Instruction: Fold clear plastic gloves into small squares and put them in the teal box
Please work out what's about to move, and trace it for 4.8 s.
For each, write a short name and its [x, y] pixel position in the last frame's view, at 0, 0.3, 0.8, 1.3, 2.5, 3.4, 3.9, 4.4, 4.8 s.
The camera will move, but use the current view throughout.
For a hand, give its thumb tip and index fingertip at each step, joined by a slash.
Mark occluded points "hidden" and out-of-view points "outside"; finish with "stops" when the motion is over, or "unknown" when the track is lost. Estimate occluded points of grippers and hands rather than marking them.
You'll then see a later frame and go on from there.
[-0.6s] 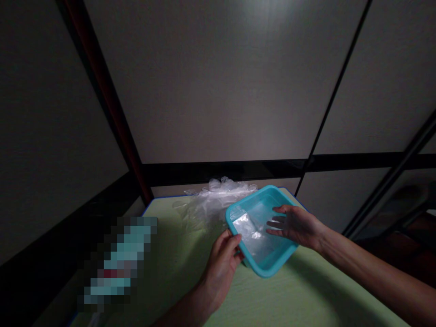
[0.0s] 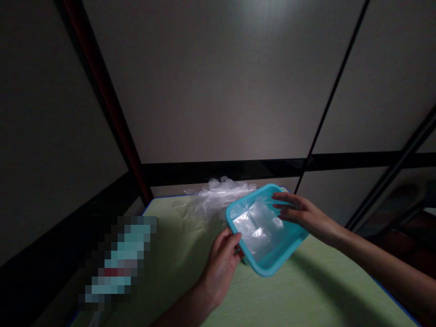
folded clear plastic glove: [257, 226] [256, 229] [256, 229] [254, 228] [254, 229] [259, 216] [253, 221] [253, 224] [253, 226]
right hand: [281, 212]/[274, 198] [272, 209]/[262, 207] [265, 207]/[256, 206] [271, 222]/[258, 216] [260, 223]/[262, 221] [258, 213]/[258, 218] [263, 206]/[262, 211] [272, 212]/[266, 210] [269, 207]/[266, 206]

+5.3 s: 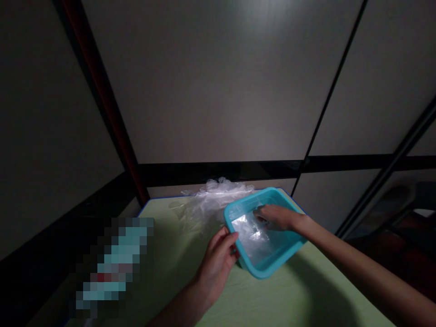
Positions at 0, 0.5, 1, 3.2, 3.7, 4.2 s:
teal plastic box: [265, 233] [267, 233] [274, 217] [281, 210] stops
folded clear plastic glove: [251, 230] [252, 231] [265, 217] [273, 210] stops
left hand: [240, 232]/[242, 231] [241, 234]/[243, 231] [248, 218]/[246, 216] unknown
right hand: [267, 227]/[261, 224] [272, 221]/[261, 226] [305, 209]/[295, 198] unknown

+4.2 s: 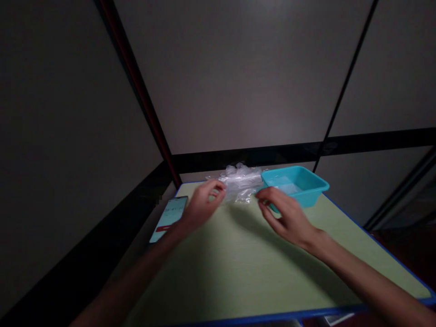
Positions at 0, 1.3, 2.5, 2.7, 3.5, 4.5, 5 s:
clear plastic glove: hidden [224, 209] [241, 244] [242, 243] [241, 249] [239, 252] [242, 249]
left hand: [223, 194]/[222, 188] [228, 231]/[233, 223] [239, 247]/[245, 233] [241, 254]/[246, 232] [237, 265]/[242, 237] [225, 233]/[229, 216] [214, 216]/[218, 214]
right hand: [254, 212]/[247, 204] [243, 224]/[241, 211] [263, 229]/[245, 220] [265, 214]/[252, 204] [242, 239]/[236, 216] [242, 247]/[233, 224] [251, 241]/[243, 219]

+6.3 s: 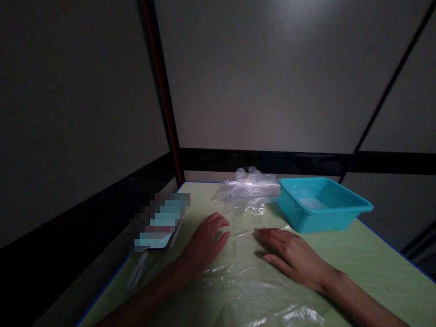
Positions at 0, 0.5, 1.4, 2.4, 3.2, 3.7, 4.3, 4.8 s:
clear plastic glove: [254, 274] [260, 274] [252, 273] [247, 285] [257, 281] stops
left hand: [227, 233]/[230, 229] [241, 268]/[238, 233] [239, 269]/[237, 229] [242, 269]/[234, 229] [238, 270]/[234, 229] [236, 265]/[234, 226] stops
right hand: [266, 258]/[257, 240] [287, 225]/[296, 238] [260, 268]/[251, 233] [233, 276]/[231, 232] [271, 268]/[261, 233] [277, 258]/[273, 226] [268, 274]/[259, 235] [281, 263]/[272, 229]

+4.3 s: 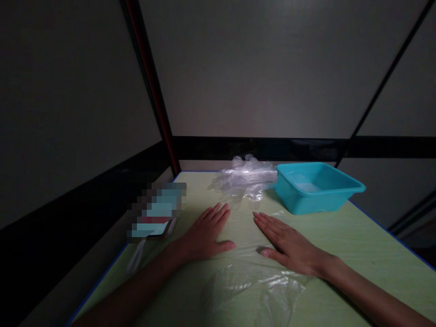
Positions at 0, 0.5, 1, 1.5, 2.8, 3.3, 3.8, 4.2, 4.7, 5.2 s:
clear plastic glove: [251, 259] [252, 259] [251, 257] [249, 255] [250, 248] [248, 254] stops
left hand: [232, 247]/[231, 212] [233, 247]/[231, 212] [233, 248]/[231, 212] [232, 242]/[231, 209] [273, 326]/[291, 291] outside outside outside outside outside
right hand: [263, 255]/[255, 220] [276, 245]/[267, 214] [263, 257]/[253, 220] [261, 252]/[253, 218] [261, 251]/[253, 219] [262, 253]/[254, 218] [264, 254]/[254, 218] [269, 240]/[261, 210] [258, 295]/[232, 263] [271, 250]/[254, 227]

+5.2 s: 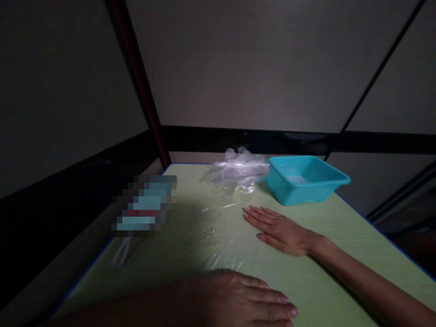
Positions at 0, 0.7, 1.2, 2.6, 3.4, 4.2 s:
right hand: [260, 240]/[245, 218] [252, 254]/[235, 227] [274, 244]/[259, 217] [239, 256]/[225, 227] [238, 256]/[226, 224] [268, 240]/[257, 212]

